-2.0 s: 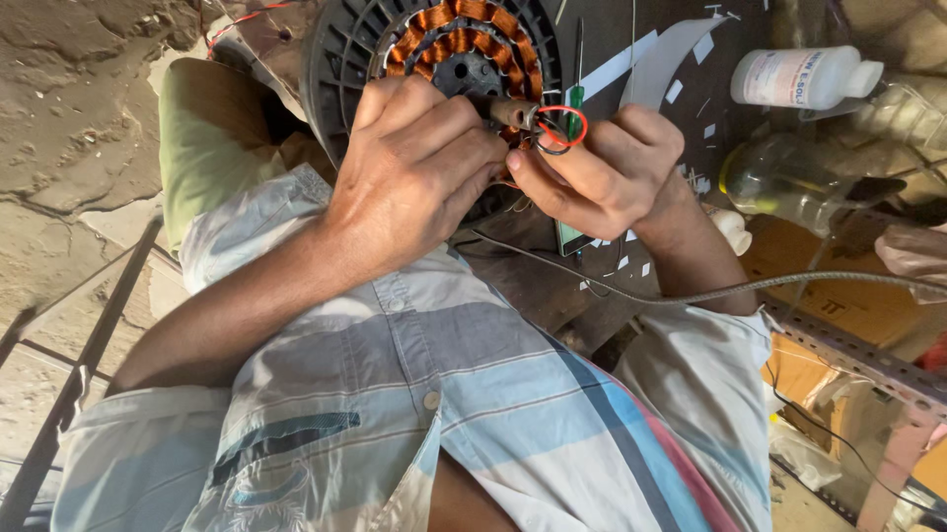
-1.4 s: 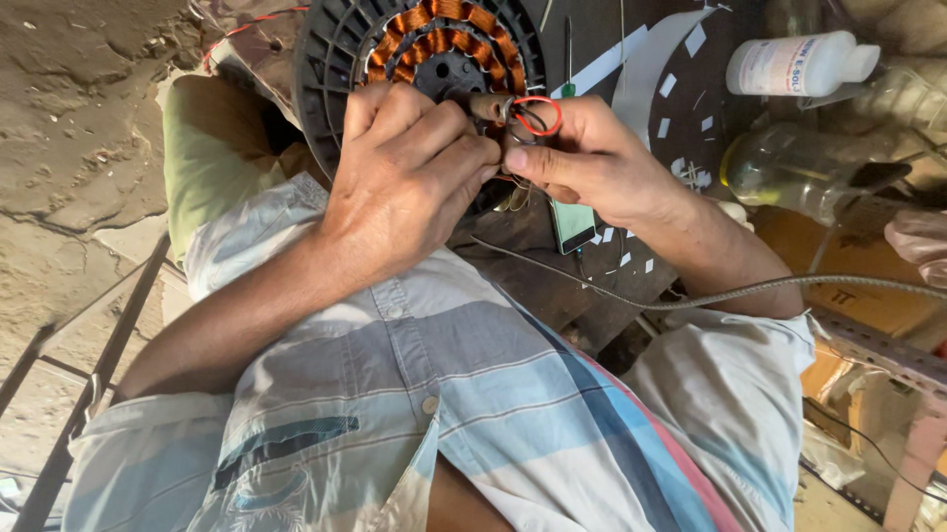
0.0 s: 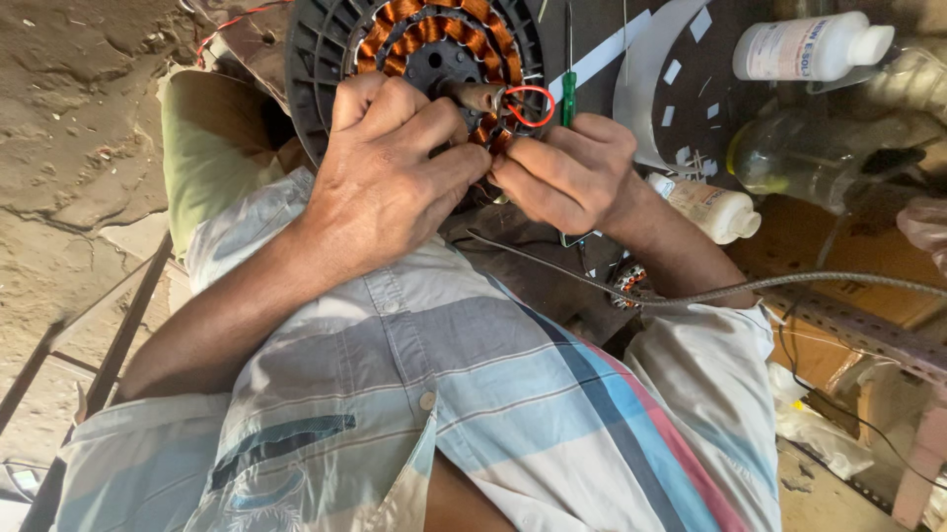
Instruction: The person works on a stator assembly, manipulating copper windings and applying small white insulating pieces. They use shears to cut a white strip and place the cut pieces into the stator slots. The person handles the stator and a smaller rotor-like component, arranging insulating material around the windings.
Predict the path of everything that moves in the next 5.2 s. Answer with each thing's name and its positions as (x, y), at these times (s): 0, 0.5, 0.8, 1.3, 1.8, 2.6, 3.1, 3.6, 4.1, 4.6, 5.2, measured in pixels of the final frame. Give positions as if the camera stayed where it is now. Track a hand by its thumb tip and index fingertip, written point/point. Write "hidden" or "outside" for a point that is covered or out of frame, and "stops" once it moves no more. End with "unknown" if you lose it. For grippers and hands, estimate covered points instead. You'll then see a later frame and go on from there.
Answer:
right hand: (495, 164)/(503, 164) (512, 164)/(511, 165) (491, 183)/(491, 165) (518, 167)/(501, 165) (516, 159)/(523, 148) (516, 165)/(514, 157) (515, 160)/(518, 155) (503, 189)/(510, 175) (498, 171)/(506, 151) (512, 162)/(507, 160) (520, 164)/(517, 168)

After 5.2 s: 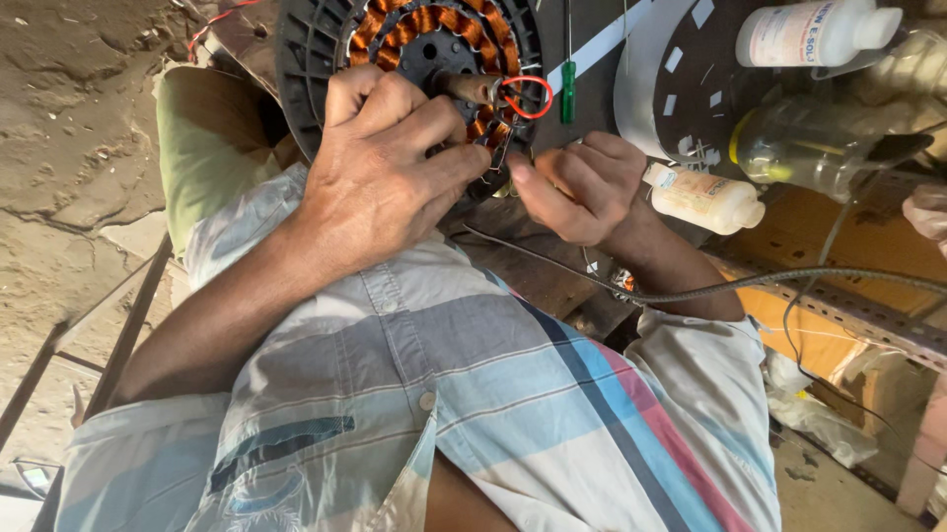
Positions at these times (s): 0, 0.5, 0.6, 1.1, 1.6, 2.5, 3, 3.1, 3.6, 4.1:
large copper-wound stator on black spool: (428, 53) (425, 53) (426, 53) (424, 53) (427, 53) (427, 58) (428, 77) (427, 79) (366, 45) (416, 79)
left hand: (459, 180)/(471, 164) (460, 179)/(471, 163) (460, 181)/(472, 165) (459, 176)/(469, 164) (460, 179)/(472, 163) (463, 175)/(475, 148) (399, 169)/(358, 13) (411, 165)/(351, 52) (311, 151)/(303, 104) (404, 183)/(390, 126)
right hand: (519, 157)/(516, 161) (517, 162)/(504, 172) (519, 160)/(521, 148) (519, 161)/(502, 184) (497, 174)/(500, 180) (587, 112)/(568, 126) (444, 164)/(449, 146) (455, 155)/(463, 132) (319, 143)/(330, 112) (454, 206)/(472, 210)

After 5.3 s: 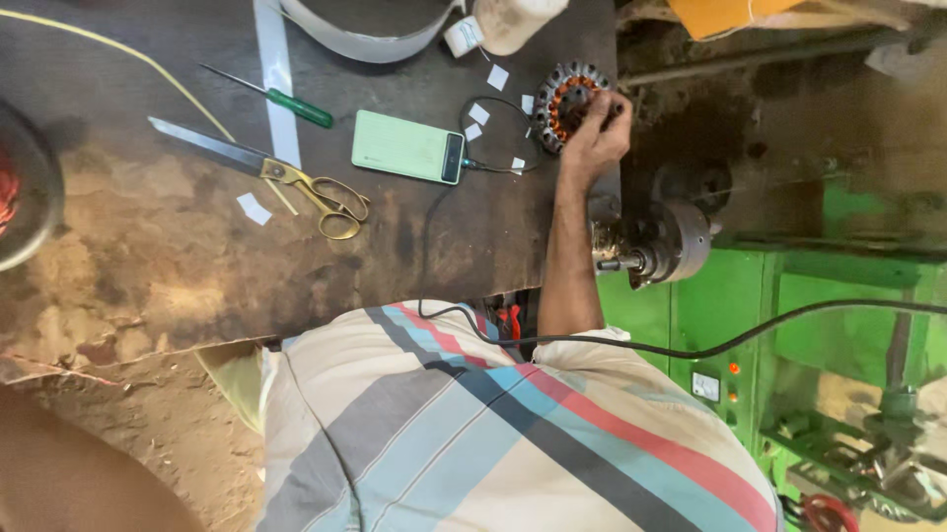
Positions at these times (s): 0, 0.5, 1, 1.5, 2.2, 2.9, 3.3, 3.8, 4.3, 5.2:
small copper-wound stator with shaft: (574, 106) (242, 297) (205, 290) (194, 310) (147, 363) (101, 385) (72, 419) stops
brass-handled shears: (274, 170) (274, 170) (274, 170) (274, 170) (274, 170) (274, 170) (301, 157) (318, 145) (303, 278) (314, 254)
small white insulating paper piece: hidden hidden hidden hidden (230, 283) (188, 279) (136, 302) (117, 314) (173, 282) (188, 281)
right hand: (615, 70)/(611, 71) (174, 214)/(187, 242) outside unknown

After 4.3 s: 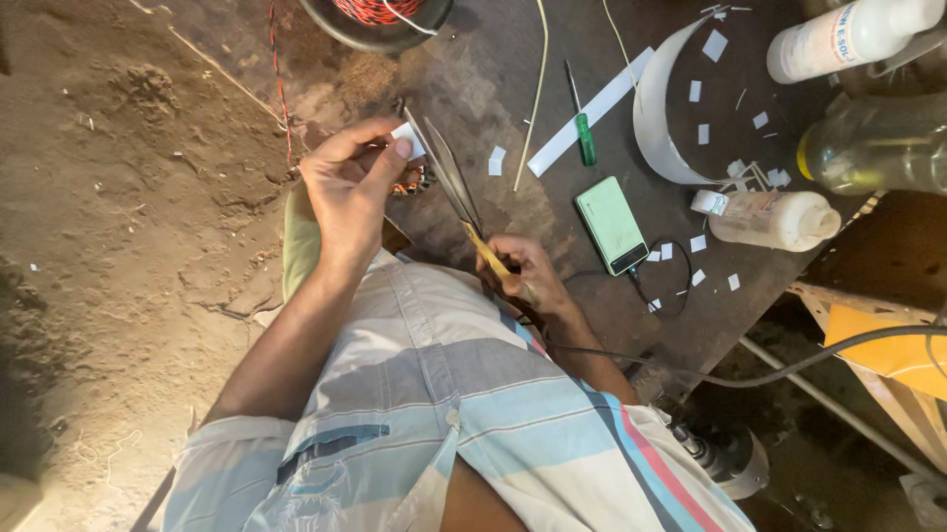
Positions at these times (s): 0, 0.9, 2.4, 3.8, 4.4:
small copper-wound stator with shaft: (407, 174) (407, 174) (407, 174) (392, 149) (392, 151)
brass-handled shears: (466, 222) (481, 215) (542, 169) (540, 159) (540, 159)
small white insulating paper piece: (408, 140) (416, 150) (439, 198) (420, 164) (427, 126)
left hand: (400, 144)/(396, 127) (413, 153)/(403, 134) (435, 203)/(440, 182) (416, 153)/(391, 129) (421, 162)/(410, 122)
right hand: (515, 283)/(484, 268) (493, 264)/(495, 269) (528, 217)/(541, 208) (426, 178)/(428, 173) (429, 131)/(429, 127)

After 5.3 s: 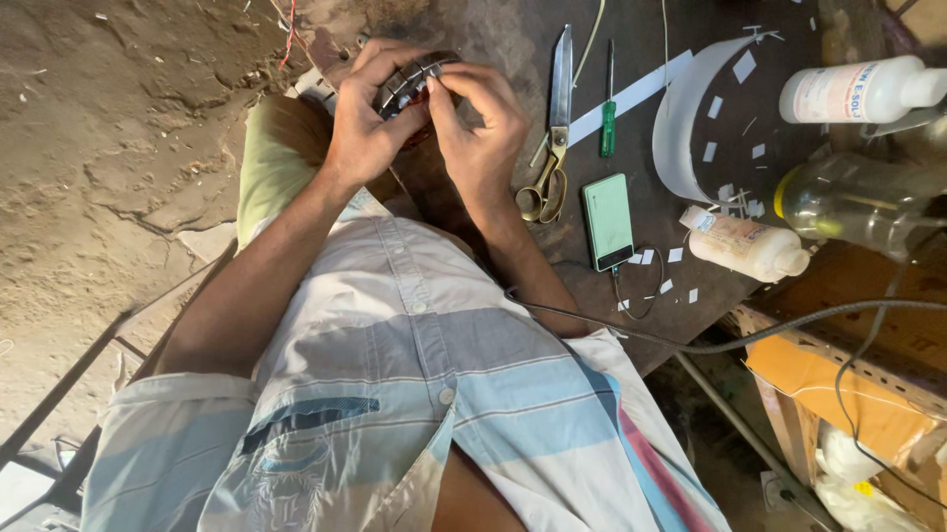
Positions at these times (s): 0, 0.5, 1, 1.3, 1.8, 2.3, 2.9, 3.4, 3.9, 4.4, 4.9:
brass-handled shears: (559, 137) (559, 137) (559, 137) (559, 137) (550, 133) (536, 156) (450, 154) (460, 150) (555, 126) stops
small white insulating paper piece: (434, 71) (500, 77) (447, 94) (415, 57) (397, 45) (398, 47) (385, 58) (395, 54) (414, 141) (423, 90) (418, 75)
left hand: (430, 105)/(431, 56) (430, 104)/(419, 60) (410, 88)/(394, 53) (416, 58)/(416, 42) (408, 52)/(408, 34) (405, 54)/(401, 40) (385, 55)/(384, 45) (393, 58)/(388, 46) (407, 149)/(413, 129) (415, 100)/(411, 54) (411, 98)/(419, 56)
right hand: (433, 79)/(440, 73) (491, 96)/(496, 85) (445, 117)/(449, 104) (473, 132)/(485, 112) (520, 195)/(544, 159) (519, 198)/(527, 206) (425, 213)/(470, 207) (441, 197)/(478, 195) (453, 181)/(455, 140) (419, 103)/(421, 92) (418, 78)/(425, 75)

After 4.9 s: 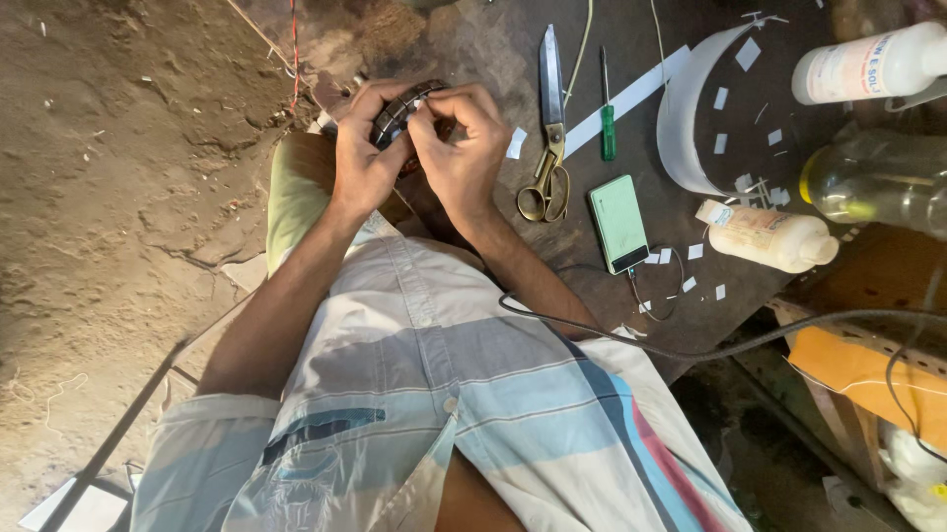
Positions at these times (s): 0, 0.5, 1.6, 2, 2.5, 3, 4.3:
brass-handled shears: (553, 136) (553, 136) (553, 136) (553, 136) (551, 128) (562, 134) (442, 166)
small white insulating paper piece: (419, 103) (430, 102) (439, 101) (432, 105) (396, 62) (389, 58) (377, 92)
left hand: (415, 124)/(419, 85) (430, 112)/(421, 90) (432, 120)/(415, 76) (419, 128)/(407, 74) (403, 56)/(398, 50) (389, 62)/(388, 48) (384, 101)/(376, 87)
right hand: (419, 105)/(425, 102) (443, 109)/(446, 96) (445, 106)/(447, 96) (436, 102)/(441, 95) (519, 188)/(536, 152) (546, 176)/(563, 169) (434, 234)/(481, 218)

